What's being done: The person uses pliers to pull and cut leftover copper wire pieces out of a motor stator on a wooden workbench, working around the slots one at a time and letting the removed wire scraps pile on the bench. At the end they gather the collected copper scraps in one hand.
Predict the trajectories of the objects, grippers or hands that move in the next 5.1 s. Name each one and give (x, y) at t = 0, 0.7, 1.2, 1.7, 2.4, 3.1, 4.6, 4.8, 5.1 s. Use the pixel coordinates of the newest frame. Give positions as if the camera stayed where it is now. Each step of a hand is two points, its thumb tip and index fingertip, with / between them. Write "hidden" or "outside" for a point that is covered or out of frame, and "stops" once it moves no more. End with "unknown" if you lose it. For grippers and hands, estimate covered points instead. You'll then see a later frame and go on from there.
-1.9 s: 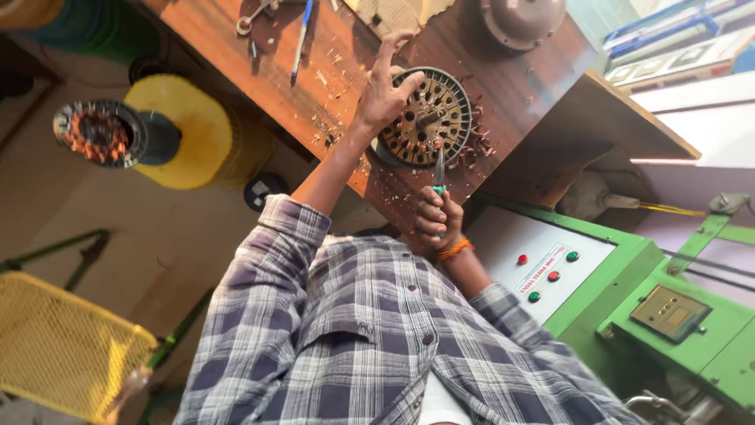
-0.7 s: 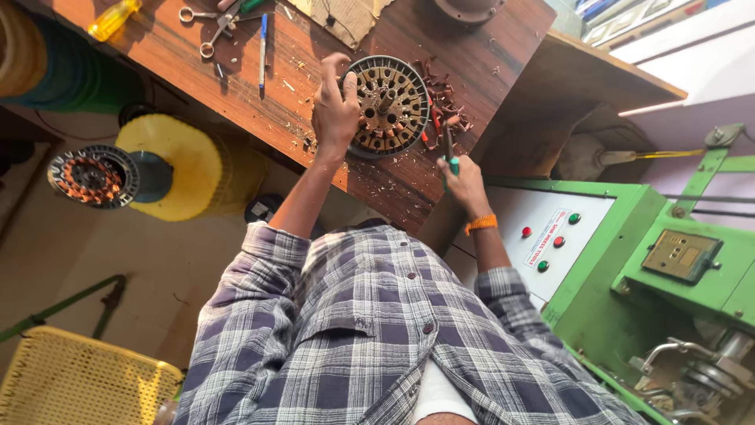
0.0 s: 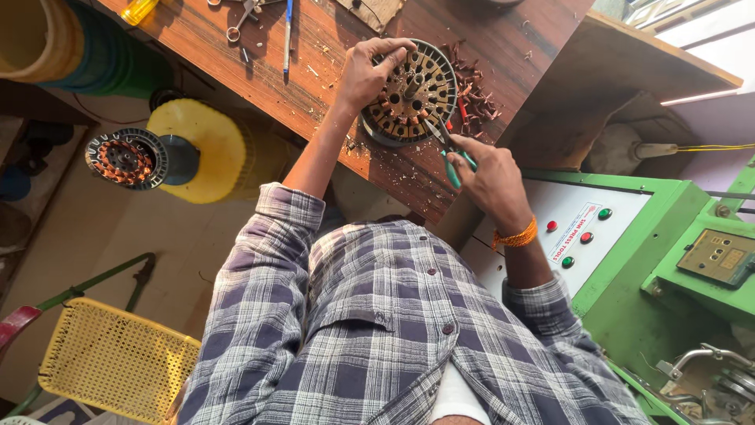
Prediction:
teal-handled pliers: (448, 145) (445, 136) (440, 147) (448, 148) (464, 158) (474, 132) (452, 138) (477, 130) (475, 130)
round slotted motor stator: (410, 92) (411, 91) (409, 93) (416, 104) (420, 89) (413, 93) (424, 75) stops
left hand: (404, 50)/(411, 44) (407, 50)/(406, 13) (402, 55)/(383, 5) (423, 51)/outside (418, 35)/outside (378, 34)/(377, 16) (422, 20)/outside (420, 22)/(431, 3) (419, 23)/(429, 14)
right hand: (451, 156)/(453, 136) (440, 154)/(444, 152) (432, 170)/(428, 172) (458, 151)/(454, 163) (455, 174)/(452, 169) (480, 129)/(478, 131) (468, 147)/(468, 129) (487, 143)/(490, 123) (482, 137)/(483, 118)

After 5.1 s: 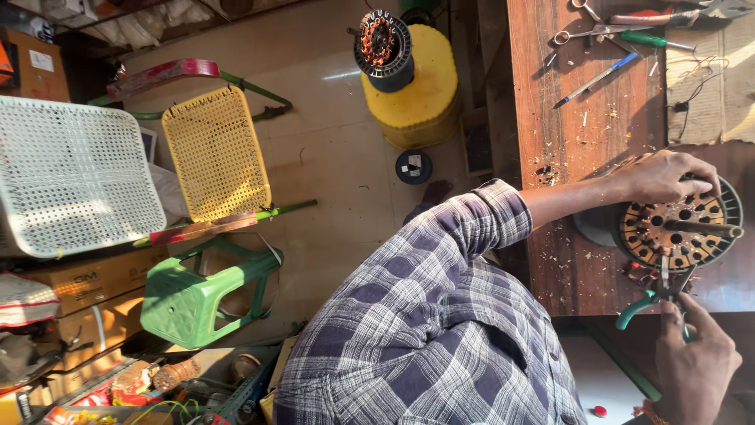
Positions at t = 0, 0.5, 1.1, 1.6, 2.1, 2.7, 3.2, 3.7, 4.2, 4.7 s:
teal-handled pliers: (664, 294) (642, 275) (627, 296) (634, 302) (604, 290) (640, 304) (665, 328) (644, 311) (654, 302) (645, 283)
round slotted motor stator: (677, 222) (660, 220) (653, 231) (657, 236) (662, 234) (645, 228) (656, 229) (665, 241) (644, 222) (654, 223)
left hand: (739, 191)/(753, 192) (701, 190)/(725, 170) (680, 195)/(706, 137) (684, 201)/(716, 153) (671, 194)/(687, 153) (643, 200)/(666, 173) (672, 253)/(685, 228) (689, 257)/(729, 239) (717, 176)/(697, 173) (721, 193)/(734, 181)
right hand: (666, 306)/(682, 293) (639, 287)/(660, 282) (627, 313)/(607, 295) (630, 312)/(614, 309) (590, 302)/(584, 297) (641, 310)/(649, 302) (662, 341)/(685, 330) (638, 322)/(655, 312) (649, 314)/(664, 300) (633, 288)/(654, 283)

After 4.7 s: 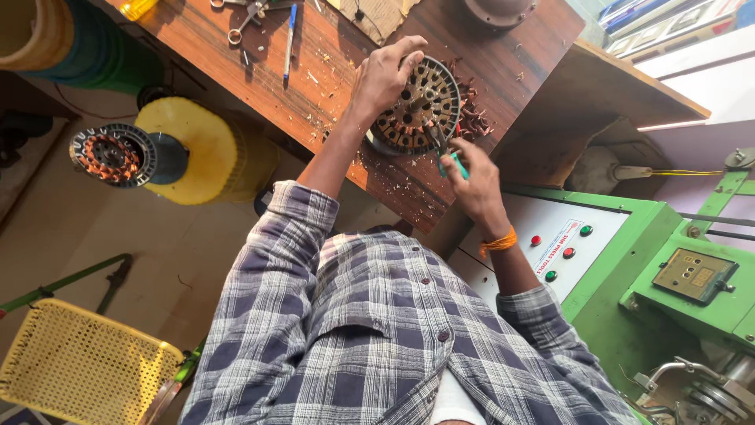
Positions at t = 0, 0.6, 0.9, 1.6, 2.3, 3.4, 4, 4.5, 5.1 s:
teal-handled pliers: (444, 150) (441, 170) (438, 162) (470, 160) (451, 162) (433, 164) (448, 153) (470, 164) (467, 151)
left hand: (421, 51)/(422, 36) (431, 63)/(409, 25) (423, 57)/(404, 20) (399, 63)/(385, 46) (418, 64)/(400, 63) (432, 55)/(415, 66) (435, 44)/(413, 58) (414, 41)/(394, 64) (416, 52)/(404, 54)
right hand: (440, 161)/(449, 144) (446, 183)/(433, 192) (440, 180)/(432, 186) (458, 165)/(457, 172) (455, 175)/(456, 152) (428, 188)/(423, 191) (437, 179)/(429, 176) (458, 168)/(464, 172) (472, 164)/(478, 141)

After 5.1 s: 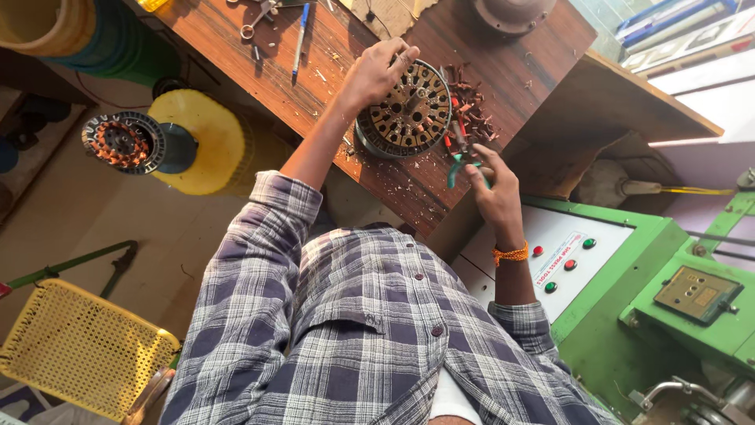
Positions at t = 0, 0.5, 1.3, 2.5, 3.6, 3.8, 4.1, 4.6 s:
teal-handled pliers: (465, 155) (441, 149) (451, 153) (445, 143) (444, 160) (441, 157) (484, 148) (468, 158)
left hand: (417, 53)/(406, 55) (424, 74)/(431, 64) (427, 74)/(433, 64) (431, 72)/(436, 63) (451, 78)/(427, 64) (449, 77)/(425, 63) (447, 76)/(423, 61) (416, 63)/(410, 44)
right hand: (469, 167)/(476, 145) (446, 164)/(446, 142) (452, 162)/(450, 141) (445, 154)/(449, 131) (442, 176)/(435, 183) (445, 175)/(432, 182) (465, 162)/(461, 162) (462, 156)/(471, 148)

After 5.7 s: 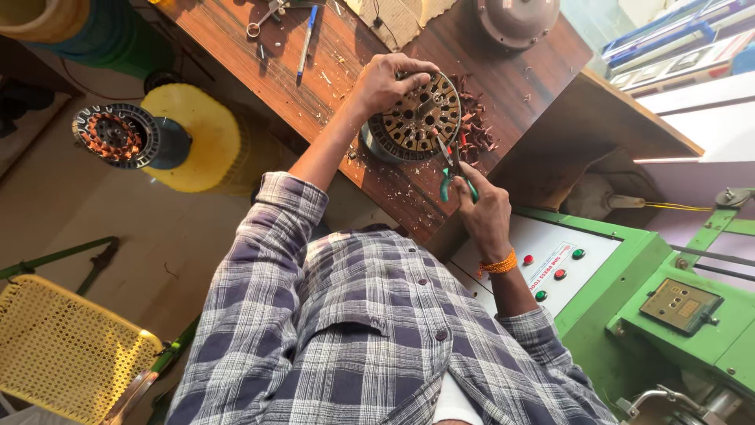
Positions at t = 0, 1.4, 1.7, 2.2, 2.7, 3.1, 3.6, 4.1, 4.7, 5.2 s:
teal-handled pliers: (454, 166) (448, 162) (456, 166) (446, 144) (452, 159) (445, 167) (462, 191) (495, 189) (541, 92) (545, 73)
round slotted motor stator: (414, 113) (416, 113) (417, 111) (418, 109) (420, 111) (424, 110) (418, 103) (444, 109) stops
left hand: (427, 78)/(433, 66) (429, 78)/(434, 65) (429, 77)/(434, 65) (432, 77)/(437, 64) (437, 79)/(443, 68) (441, 79)/(447, 70) (414, 66)/(414, 55) (340, 117)/(348, 111) (333, 264)/(331, 260) (355, 299)/(352, 292)
right hand: (457, 178)/(461, 159) (454, 174)/(458, 153) (461, 180)/(464, 161) (451, 155)/(455, 135) (451, 173)/(441, 182) (445, 184)/(438, 183) (455, 189)/(461, 196) (499, 193)/(504, 187) (548, 100)/(548, 90) (534, 113)/(529, 101)

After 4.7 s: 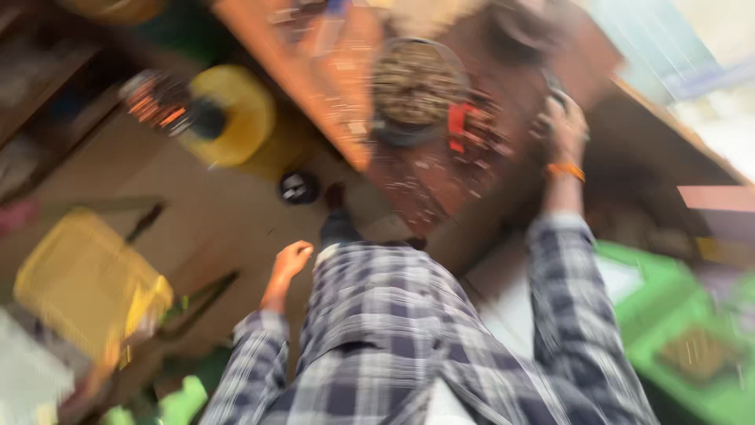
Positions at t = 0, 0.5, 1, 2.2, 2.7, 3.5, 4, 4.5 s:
teal-handled pliers: (554, 94) (561, 74) stops
pile of copper wire scraps: (483, 125) (483, 125) (483, 125) (506, 123) (506, 122) (505, 128) (501, 125) (499, 122)
left hand: (317, 242)/(317, 239) (333, 280)/(334, 275) (352, 211)/(353, 207) (528, 77)/(509, 57) (522, 84)/(503, 61) (513, 99)/(498, 78) (503, 99)/(499, 72) (448, 160)/(456, 162)
right hand: (551, 96)/(554, 88) (536, 110)/(531, 97) (507, 75)/(507, 68) (508, 127)/(519, 103) (488, 127)/(501, 92) (508, 105)/(509, 76) (493, 147)/(508, 92) (471, 157)/(469, 108)

